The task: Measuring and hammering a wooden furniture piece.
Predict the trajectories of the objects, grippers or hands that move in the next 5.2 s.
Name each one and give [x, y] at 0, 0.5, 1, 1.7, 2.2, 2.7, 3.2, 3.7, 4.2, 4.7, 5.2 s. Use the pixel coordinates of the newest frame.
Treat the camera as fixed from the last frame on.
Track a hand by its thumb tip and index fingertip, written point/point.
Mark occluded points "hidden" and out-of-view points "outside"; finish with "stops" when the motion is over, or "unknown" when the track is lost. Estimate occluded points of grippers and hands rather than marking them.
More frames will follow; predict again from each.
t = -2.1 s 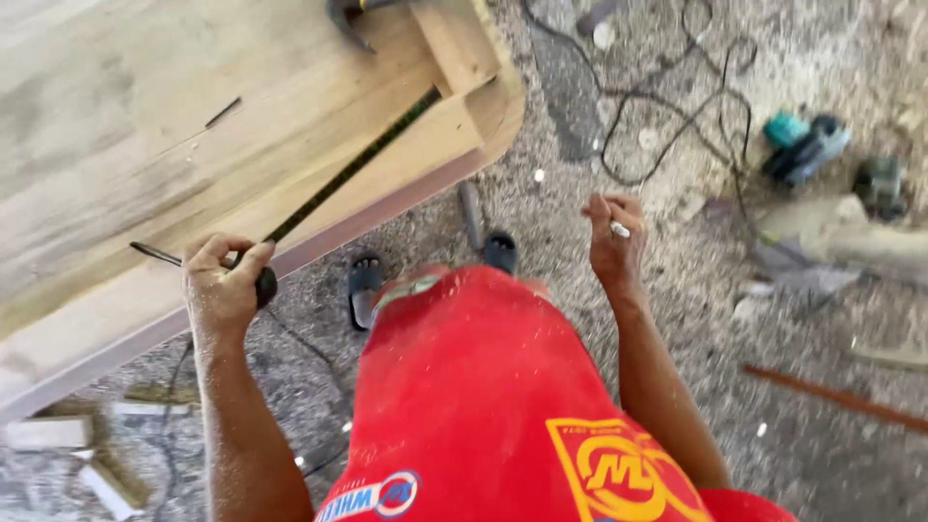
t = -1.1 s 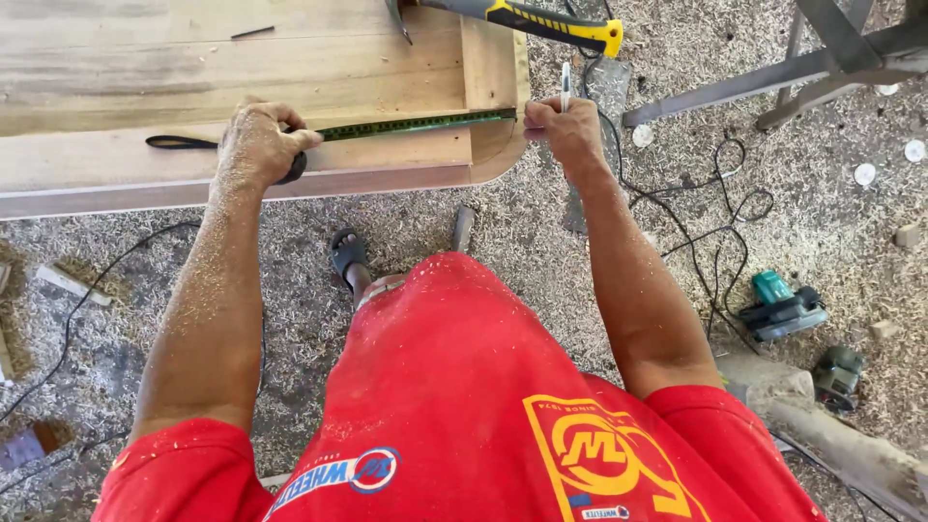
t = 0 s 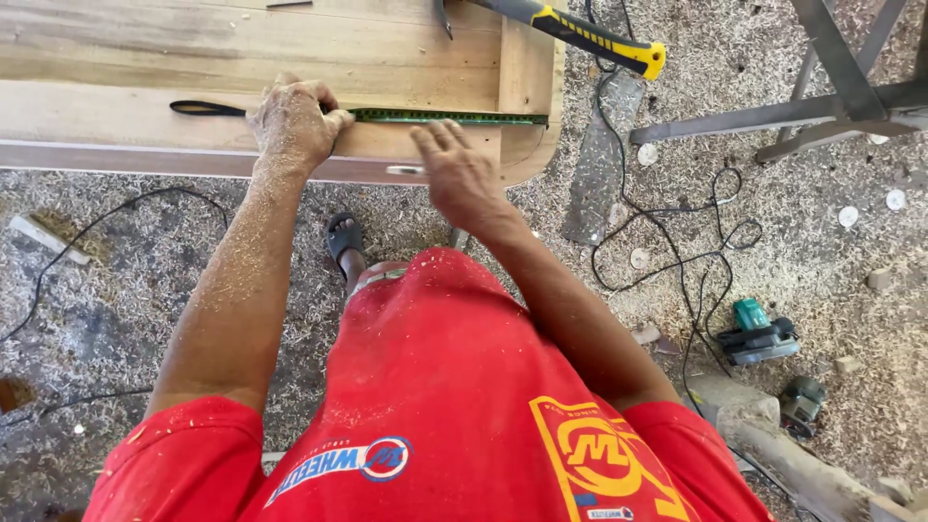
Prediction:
black tape measure with green blade: [322, 128] [328, 127] [276, 110] [23, 107] [30, 104] [41, 98] [54, 102] [51, 102] [122, 77] [87, 91] [63, 99]
white pen: [409, 171] [375, 157] [371, 144] [361, 135] [366, 128] [365, 124] [356, 111] [306, 122] [378, 128] [336, 127] [311, 125]
left hand: [351, 122]/[334, 113] [353, 124]/[337, 115] [300, 115]/[290, 107] [65, 90]/[61, 78] [61, 83]/[51, 76] [72, 82]/[57, 74] [77, 82]/[61, 74] [75, 80]/[58, 73] [114, 62]/[114, 47] [88, 80]/[86, 74] [86, 81]/[72, 73]
right hand: [443, 153]/[422, 126] [412, 151]/[395, 110] [398, 146]/[382, 110] [376, 134]/[365, 111] [379, 121]/[365, 105] [381, 119]/[366, 96] [337, 82]/[334, 105] [271, 106]/[278, 101] [351, 119]/[355, 117] [297, 107]/[302, 106] [278, 103]/[284, 102]

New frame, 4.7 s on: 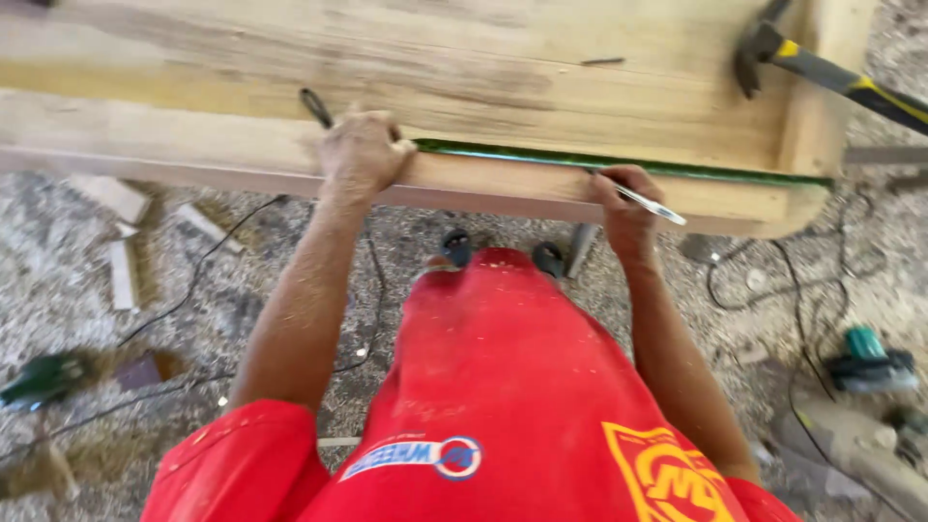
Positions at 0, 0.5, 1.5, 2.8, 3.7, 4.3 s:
black tape measure with green blade: [394, 154] [377, 163] [349, 176] [368, 175] [646, 357] [724, 309]
white pen: [639, 199] [622, 197] [575, 269] [530, 447] [741, 493] [915, 281]
left hand: [403, 144]/[392, 136] [405, 147]/[385, 136] [380, 159]/[354, 150] [398, 154]/[385, 144] [678, 334]/[661, 341] [744, 280]/[729, 286]
right hand: [594, 176]/[596, 174] [587, 174]/[589, 172] [542, 266]/[536, 270] [506, 407]/[501, 408] [729, 458]/[706, 450] [893, 271]/[855, 273]

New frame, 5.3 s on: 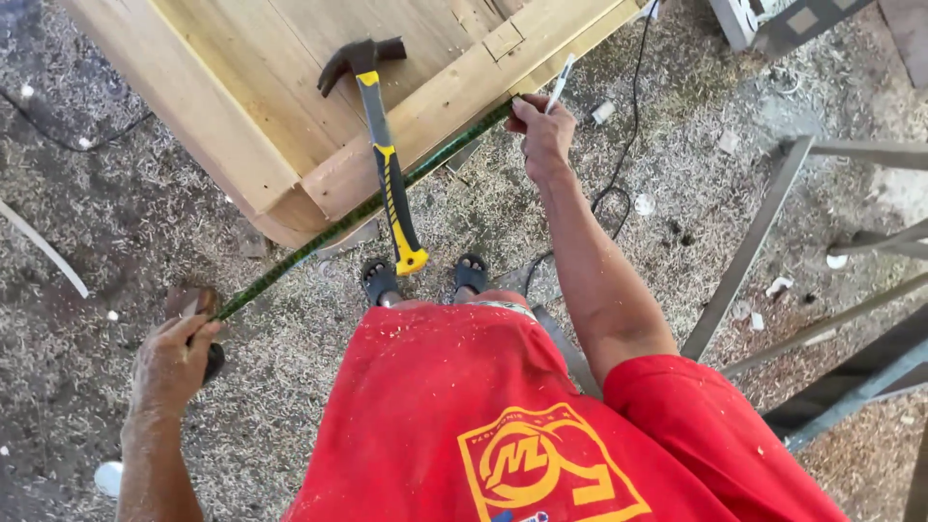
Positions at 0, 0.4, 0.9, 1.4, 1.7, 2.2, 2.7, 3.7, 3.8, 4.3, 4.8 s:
black tape measure with green blade: [209, 360] [206, 358] [204, 353] [203, 345] [204, 338] [177, 328] [197, 319] [140, 277] [138, 273] stops
white pen: [558, 86] [548, 84] [546, 86] [556, 83] [560, 80] [563, 67] [571, 29] outside outside outside outside
yellow and black claw hammer: [383, 149] [383, 149] [383, 149] [383, 149] [383, 149] [383, 149] [383, 149] outside outside outside outside
left hand: [216, 327]/[206, 320] [213, 324]/[206, 320] [214, 320]/[205, 317] [216, 310]/[212, 306] [216, 304]/[211, 299] [194, 303]/[190, 295] [224, 270]/[221, 270] [162, 229]/[163, 233] [161, 225]/[159, 228] [155, 223]/[155, 225] [157, 222]/[153, 219]
right hand: [519, 102]/[521, 99] [515, 105]/[516, 104] [513, 104]/[514, 105] [521, 102]/[524, 100] [527, 97]/[530, 96] [530, 89]/[532, 87] [551, 55]/[554, 53] [334, 4]/[347, 12] outside outside [505, 13]/[515, 25]

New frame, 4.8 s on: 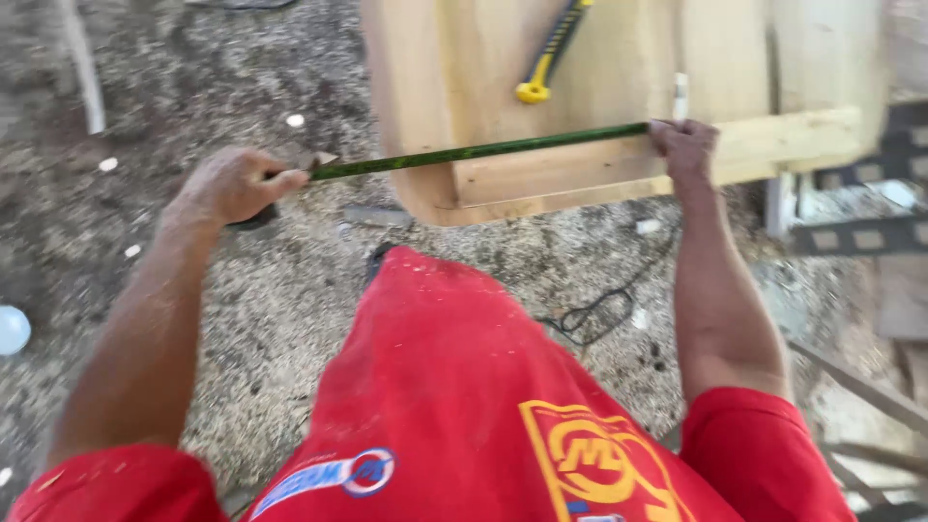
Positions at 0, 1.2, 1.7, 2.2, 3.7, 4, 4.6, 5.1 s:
black tape measure with green blade: [255, 215] [253, 228] [252, 231] [265, 221] [292, 210] [291, 208] [322, 185] [327, 184]
white pen: [680, 99] [672, 103] [662, 99] [679, 92] [637, 106] [638, 106] [677, 112] [681, 111]
left hand: [300, 182]/[286, 176] [301, 193]/[284, 191] [299, 195]/[280, 196] [309, 188]/[301, 183] [338, 175]/[324, 179] [335, 171]/[325, 173] [360, 153]/[349, 154] [363, 152]/[356, 148]
right hand: [653, 122]/[657, 134] [657, 128]/[658, 127] [648, 127]/[650, 127] [659, 120]/[661, 122] [625, 130]/[625, 134] [622, 128]/[624, 130] [655, 134]/[656, 134] [660, 134]/[659, 137]

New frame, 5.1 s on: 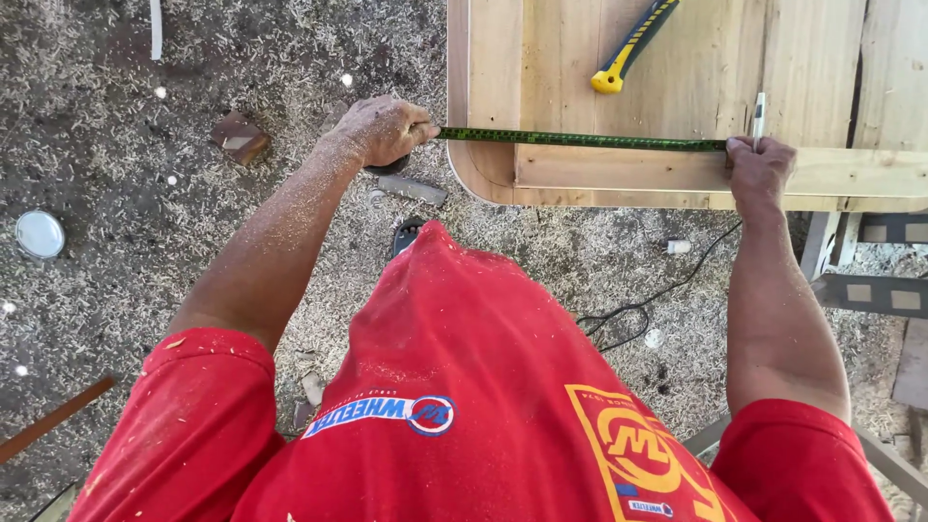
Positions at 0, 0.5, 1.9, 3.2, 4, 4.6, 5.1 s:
black tape measure with green blade: [387, 161] [403, 176] [424, 166] [444, 185] stops
white pen: [758, 119] [778, 118] [792, 157] [783, 131] [776, 120] stops
left hand: [437, 132]/[426, 127] [449, 145]/[437, 146] [472, 131]/[458, 130] [490, 157]/[490, 148] [488, 154]/[488, 145] [485, 156]/[483, 150] [481, 155]/[481, 150]
right hand: [731, 140]/[730, 143] [749, 140]/[748, 139] [761, 173]/[760, 177] [756, 152]/[755, 153] [749, 141]/[748, 141] stops

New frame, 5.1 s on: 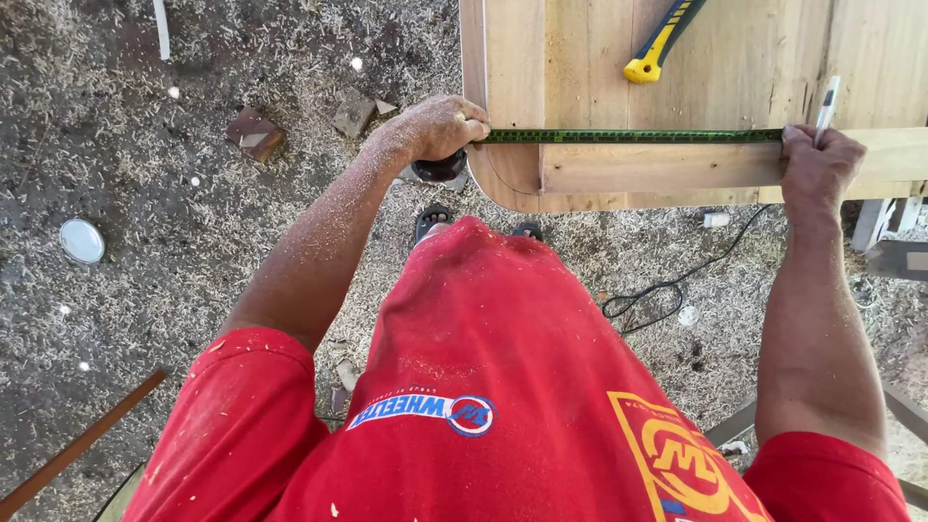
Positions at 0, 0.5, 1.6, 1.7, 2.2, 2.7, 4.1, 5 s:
black tape measure with green blade: [439, 165] [441, 161] [448, 152] [450, 152] [449, 151] [450, 152] [441, 152] [411, 136]
white pen: [826, 107] [828, 112] [837, 122] [840, 123] [840, 125] [845, 123] [832, 113] [806, 63]
left hand: [480, 134]/[483, 128] [488, 135]/[482, 135] [491, 127]/[487, 147] [492, 127]/[488, 146] [492, 127]/[487, 145] [491, 129]/[487, 146] [481, 127]/[478, 144] [437, 110]/[440, 102]
right hand: [791, 129]/[790, 130] [792, 134]/[791, 135] [800, 146]/[799, 145] [803, 146]/[801, 146] [803, 148]/[800, 149] [806, 149]/[805, 146] [796, 135]/[795, 137] [760, 91]/[759, 98]

